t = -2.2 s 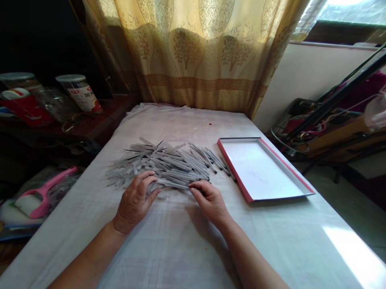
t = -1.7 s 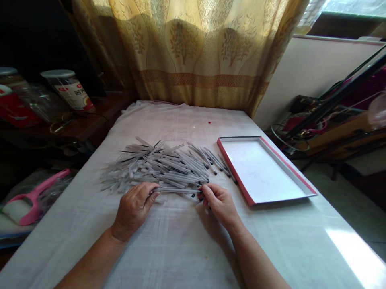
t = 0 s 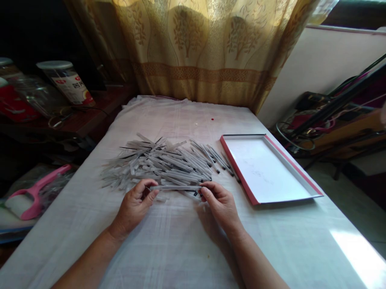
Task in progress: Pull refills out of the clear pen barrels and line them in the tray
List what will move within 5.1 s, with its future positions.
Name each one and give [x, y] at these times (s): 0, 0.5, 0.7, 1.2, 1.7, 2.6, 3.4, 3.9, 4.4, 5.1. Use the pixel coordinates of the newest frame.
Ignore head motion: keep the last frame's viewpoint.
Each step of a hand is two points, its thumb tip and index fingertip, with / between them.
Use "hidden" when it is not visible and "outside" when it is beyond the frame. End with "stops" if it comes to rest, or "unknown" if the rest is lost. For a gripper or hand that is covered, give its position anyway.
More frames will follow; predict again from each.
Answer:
clear pen barrel with black end: [175, 188] [177, 188] [180, 178] [169, 168] [169, 166] hidden hidden hidden hidden hidden
thin black pen refill: hidden hidden [158, 185] [162, 182] [192, 162] [178, 157] hidden hidden hidden hidden
left hand: [157, 190]/[155, 187] [154, 188]/[151, 198] [143, 183]/[143, 198] [141, 181]/[141, 197] [133, 177]/[136, 188] [142, 181]/[142, 188] [152, 189]/[150, 190] [133, 172]/[133, 178] [139, 178]/[140, 170] [144, 183]/[145, 173]
right hand: [201, 188]/[199, 187] [202, 187]/[199, 184] [201, 180]/[199, 175] [190, 171]/[185, 171] [208, 158]/[209, 157] [197, 164]/[195, 164] [181, 174]/[187, 190] [205, 158]/[205, 159] [214, 160]/[210, 157] [210, 169]/[207, 167]

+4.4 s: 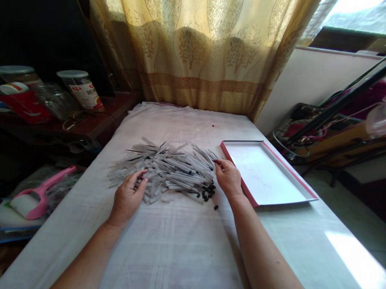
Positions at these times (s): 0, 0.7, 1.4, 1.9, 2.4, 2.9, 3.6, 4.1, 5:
clear pen barrel with black end: [204, 157] [204, 161] [178, 186] [175, 185] [175, 184] [175, 184] [181, 175] [174, 164] [174, 165]
thin black pen refill: hidden hidden hidden hidden hidden hidden [163, 182] [167, 178] [184, 156]
left hand: [146, 179]/[146, 172] [151, 183]/[152, 174] [162, 193]/[162, 188] [155, 185]/[154, 189] [157, 186]/[155, 187] [156, 188]/[154, 184] [150, 182]/[147, 196] [149, 181]/[146, 194] [138, 176]/[138, 185]
right hand: [216, 163]/[212, 161] [213, 172]/[209, 170] [200, 180]/[199, 181] [198, 183]/[197, 181] [197, 183]/[195, 180] [197, 183]/[195, 181] [200, 174]/[198, 171] [192, 167]/[188, 167] [201, 154]/[199, 155]

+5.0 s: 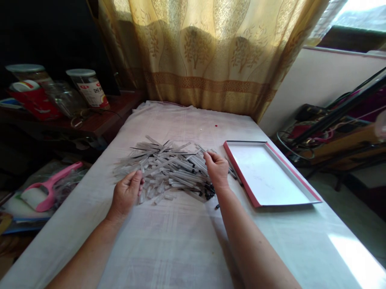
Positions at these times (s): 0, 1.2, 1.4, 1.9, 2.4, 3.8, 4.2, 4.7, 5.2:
clear pen barrel with black end: hidden hidden hidden [207, 156] [207, 156] [208, 152] [182, 184] stops
left hand: [143, 173]/[142, 182] [139, 166]/[134, 184] [156, 177]/[154, 178] [154, 181]/[155, 180] [156, 182]/[156, 181] [156, 182]/[156, 180] [167, 190]/[166, 182] [162, 184]/[160, 180] [163, 184]/[160, 183]
right hand: [204, 152]/[202, 154] [209, 172]/[208, 176] [205, 162]/[205, 166] [200, 160]/[200, 164] [219, 165]/[217, 165] [222, 156]/[221, 156] [203, 179]/[201, 185] [201, 184]/[198, 184] [203, 183]/[200, 182]

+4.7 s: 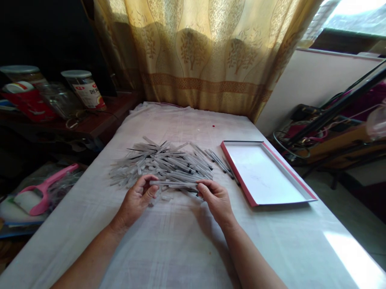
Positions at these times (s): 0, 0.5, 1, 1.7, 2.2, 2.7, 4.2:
clear pen barrel with black end: [174, 184] [177, 184] [175, 184] [188, 175] hidden hidden hidden
thin black pen refill: hidden hidden hidden [171, 183] [175, 183] [194, 163] hidden
left hand: [159, 184]/[157, 181] [160, 184]/[157, 184] [160, 187]/[158, 182] [156, 182]/[152, 196] [157, 184]/[153, 198] [141, 174]/[141, 183] [158, 179]/[158, 177]
right hand: [198, 184]/[195, 184] [200, 183]/[197, 183] [199, 184]/[197, 183] [207, 173]/[205, 174] [197, 181]/[193, 181] [214, 165]/[211, 167] [203, 163]/[203, 167]

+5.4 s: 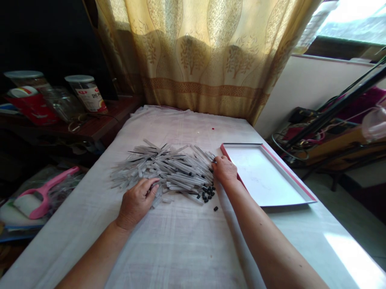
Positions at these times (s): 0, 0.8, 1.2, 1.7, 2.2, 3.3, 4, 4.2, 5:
clear pen barrel with black end: [205, 156] [176, 187] [181, 187] [181, 188] [180, 185] [175, 189] [178, 165] stops
left hand: [157, 185]/[159, 180] [158, 188]/[160, 174] [160, 191]/[162, 187] [160, 189]/[162, 183] [160, 188]/[157, 182] [162, 193]/[160, 187] [151, 183]/[151, 193] [152, 184]/[151, 195] [157, 187]/[155, 199]
right hand: [213, 163]/[214, 162] [200, 190]/[196, 189] [202, 184]/[201, 192] [204, 187]/[203, 188] [204, 187]/[202, 190] [199, 188]/[198, 191] [190, 171]/[186, 169] [188, 175]/[182, 175] [190, 177]/[186, 176]

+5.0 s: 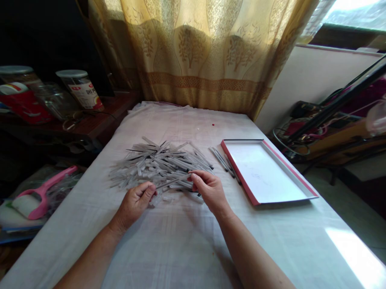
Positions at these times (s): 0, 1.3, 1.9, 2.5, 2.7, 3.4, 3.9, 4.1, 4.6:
clear pen barrel with black end: [218, 159] [218, 159] [218, 159] [218, 159] [216, 159] [177, 185] [181, 188] [177, 185] [176, 186]
thin black pen refill: [173, 181] [173, 153] [173, 153] hidden hidden hidden hidden hidden hidden
left hand: [156, 186]/[155, 198] [160, 188]/[159, 188] [154, 178]/[158, 172] [155, 183]/[158, 175] [154, 183]/[158, 176] [158, 188]/[159, 184] [160, 191]/[160, 190] [158, 188]/[157, 180] [158, 186]/[155, 182]
right hand: [190, 175]/[186, 175] [184, 174]/[190, 192] [198, 165]/[199, 167] [224, 166]/[222, 166] [223, 168]/[223, 170] [197, 182]/[193, 181] [201, 182]/[198, 182] [199, 183]/[197, 183] [199, 183]/[197, 186]

